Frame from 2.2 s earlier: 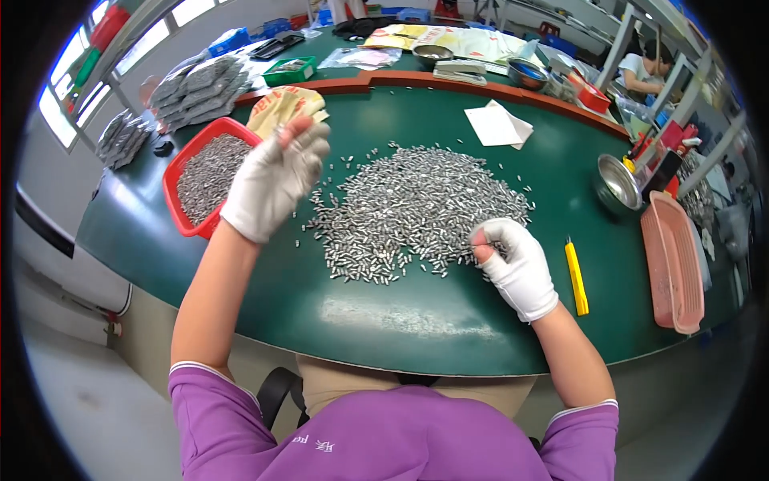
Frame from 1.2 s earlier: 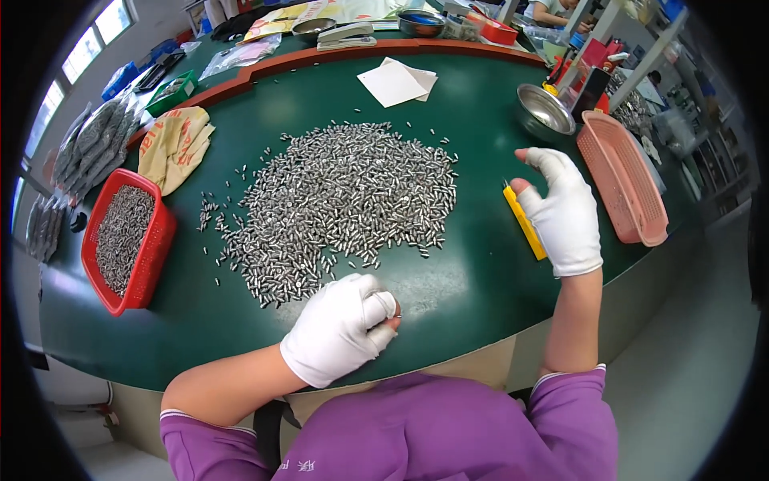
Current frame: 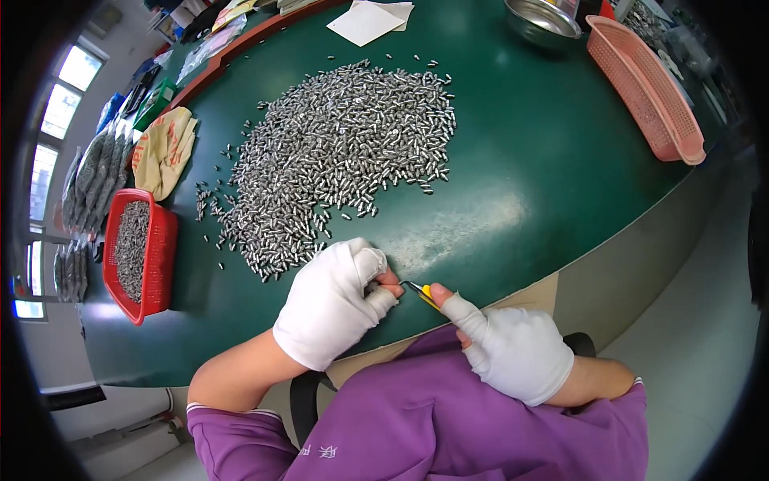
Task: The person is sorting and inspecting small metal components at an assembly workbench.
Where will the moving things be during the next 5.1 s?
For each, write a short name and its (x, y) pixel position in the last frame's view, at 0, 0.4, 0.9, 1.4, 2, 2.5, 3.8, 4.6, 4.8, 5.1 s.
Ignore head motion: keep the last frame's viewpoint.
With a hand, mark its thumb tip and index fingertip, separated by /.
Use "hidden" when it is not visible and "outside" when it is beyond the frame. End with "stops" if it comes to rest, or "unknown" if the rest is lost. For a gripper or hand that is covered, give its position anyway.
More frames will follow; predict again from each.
yellow utility knife: (433, 297) (426, 298) (534, 143) (530, 118) stops
left hand: (390, 295)/(374, 285) (391, 295)/(373, 286) (386, 276)/(381, 273) (392, 262)/(389, 253) (364, 245)/(379, 245) (347, 233)/(366, 237) (371, 242)/(387, 248) (370, 239)/(375, 243) (365, 238)/(375, 244) (357, 239)/(373, 233)
right hand: (471, 342)/(440, 285) (471, 342)/(438, 285) (552, 201)/(534, 141) (442, 193)/(437, 156) (388, 157)/(376, 138) (423, 174)/(419, 165) (400, 213)/(394, 204) (395, 221)/(383, 206) (402, 197)/(388, 189) (394, 211)/(388, 201)

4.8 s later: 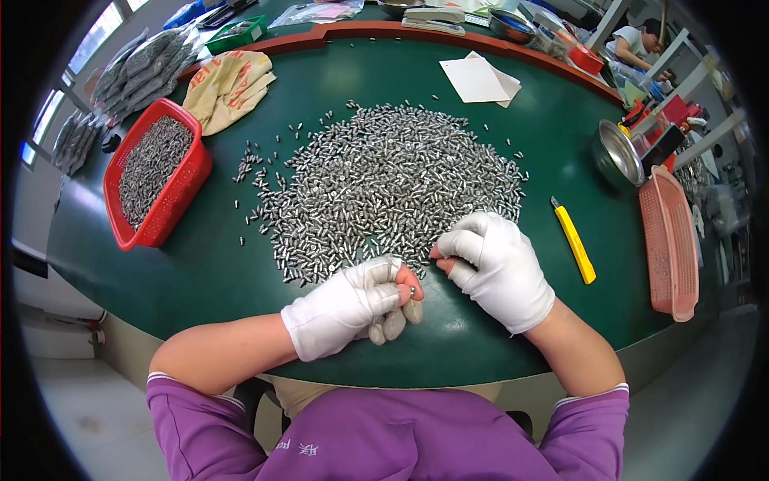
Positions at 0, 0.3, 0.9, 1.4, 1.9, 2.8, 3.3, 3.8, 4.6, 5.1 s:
handful of small metal pins: (412, 290) (403, 293) (417, 288) (407, 284) (418, 292) (396, 282) (395, 283) (405, 285) stops
left hand: (411, 291)/(414, 297) (405, 289)/(416, 287) (413, 292)/(416, 288) (403, 283)/(419, 287) (420, 295)/(421, 285) (405, 287)/(420, 279) (413, 287)/(416, 292) stops
right hand: (448, 263)/(443, 252) (436, 272)/(435, 262) (424, 293)/(427, 277) (450, 259)/(450, 249) (423, 297)/(425, 281) (429, 285)/(432, 270) (439, 269)/(434, 254) (446, 258)/(444, 251) (446, 262)/(444, 252) (445, 257)/(445, 245)

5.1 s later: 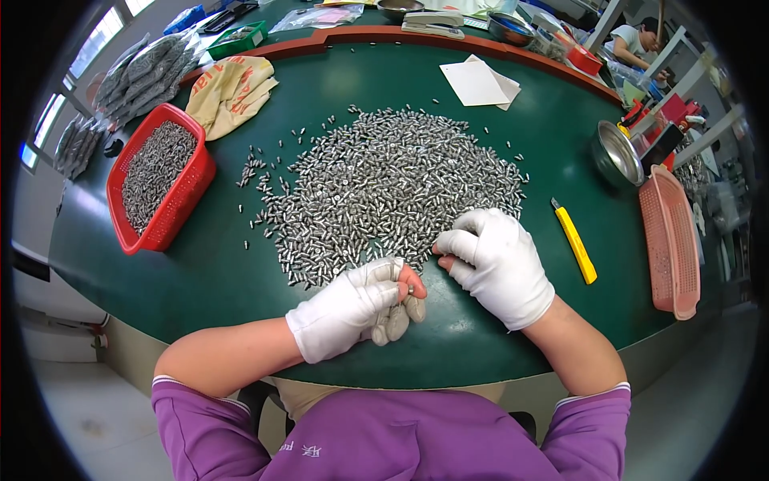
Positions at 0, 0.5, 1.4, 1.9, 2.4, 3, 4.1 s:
handful of small metal pins: (410, 289) (401, 286) (411, 284) (409, 289) (413, 290) (395, 296) (402, 295)
right hand: (447, 260)/(447, 248) (445, 261)/(446, 252) (443, 268)/(441, 256) (434, 283)/(433, 272) (435, 274)/(429, 263) (437, 286)/(425, 276) (446, 260)/(438, 253)

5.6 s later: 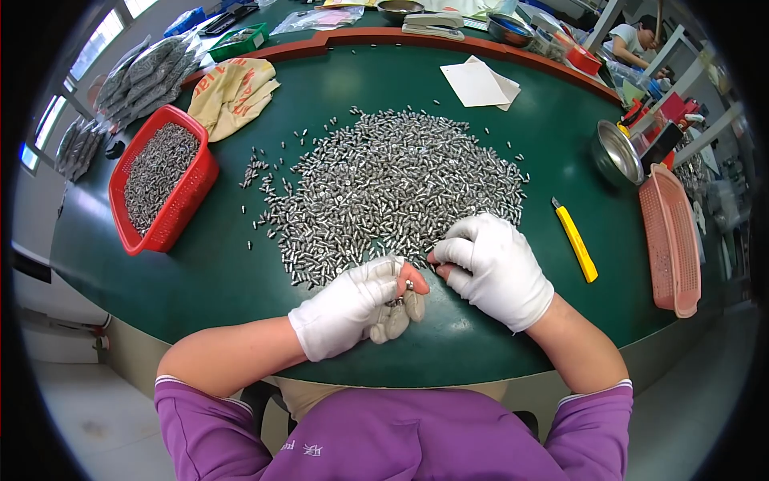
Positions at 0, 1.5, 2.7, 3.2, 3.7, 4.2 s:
handful of small metal pins: (402, 293) (414, 289) (396, 292) (397, 295) (408, 308) (397, 308)
left hand: (408, 278)/(424, 289) (410, 288)/(422, 294) (396, 266)/(416, 278) (402, 274)/(418, 282) (419, 304)/(425, 317) (408, 286)/(416, 298)
right hand: (445, 269)/(441, 259) (445, 265)/(441, 254) (459, 269)/(449, 265) (549, 164)/(568, 151) (468, 265)/(477, 229) (462, 246)/(458, 230)

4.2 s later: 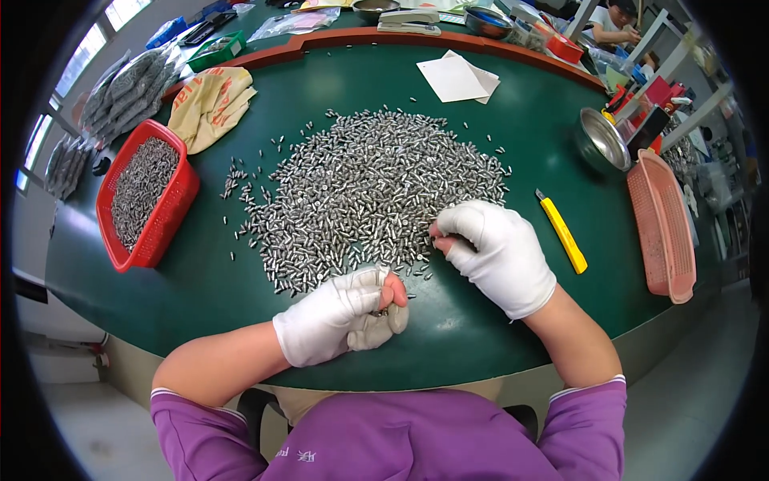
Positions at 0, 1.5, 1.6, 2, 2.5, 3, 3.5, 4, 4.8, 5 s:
yellow utility knife: (562, 232) (562, 232) (562, 232) (562, 232) (562, 232) (562, 232) (562, 232) (562, 232) (561, 243) (519, 341)
handful of small metal pins: (380, 311) (398, 295) (397, 294) (379, 292) (396, 292) (376, 291) (374, 289) (373, 286) (403, 315) (399, 329)
left hand: (389, 288)/(398, 300) (395, 288)/(406, 301) (395, 289)/(406, 300) (403, 298)/(405, 295) (398, 286)/(405, 296) (400, 296)/(396, 297) (399, 297)/(393, 293) (399, 294)/(394, 288) (399, 323)/(397, 315) (385, 337)/(392, 325)
right hand: (444, 245)/(439, 229) (422, 283)/(422, 272) (422, 283)/(421, 271) (414, 298)/(414, 282) (427, 274)/(426, 262) (415, 298)/(421, 285) (411, 299)/(424, 286) (417, 284)/(427, 271) (567, 258)/(578, 244) (528, 356)/(519, 334)

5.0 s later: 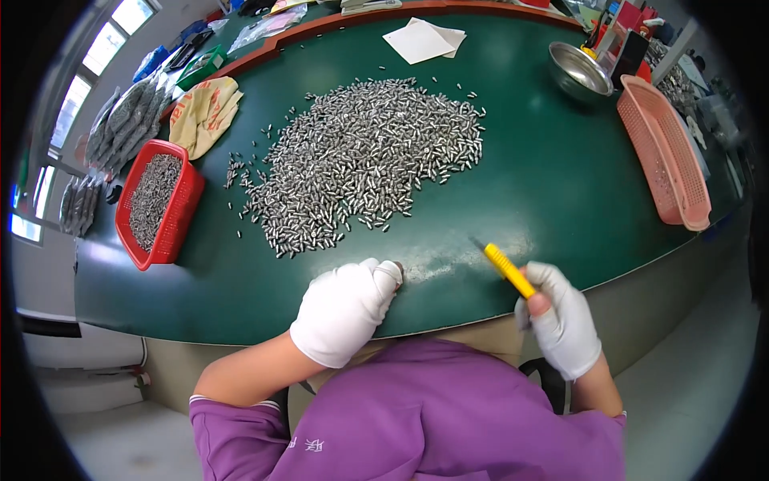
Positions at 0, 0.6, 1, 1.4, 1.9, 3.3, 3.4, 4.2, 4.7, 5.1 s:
yellow utility knife: (512, 272) (426, 304) (421, 303) (420, 301) (417, 298) (579, 209) stops
handful of small metal pins: (398, 279) (386, 284) (386, 284) (386, 285) (388, 287) (333, 264) (328, 267) (329, 282) (325, 279) (306, 292)
left hand: (386, 289)/(390, 276) (381, 290)/(376, 285) (379, 289)/(373, 286) (379, 291)/(374, 287) (379, 293)/(374, 289) (346, 264)/(339, 263) (338, 266)/(330, 263) (352, 281)/(346, 278) (345, 279)/(342, 277) (326, 292)/(328, 292)
right hand: (528, 289)/(521, 271) (452, 346)/(435, 300) (448, 349)/(431, 298) (452, 346)/(431, 299) (451, 352)/(429, 302) (583, 242)/(588, 206) (577, 273)/(584, 254) (503, 386)/(504, 375) (498, 379)/(497, 364) (466, 337)/(462, 324)

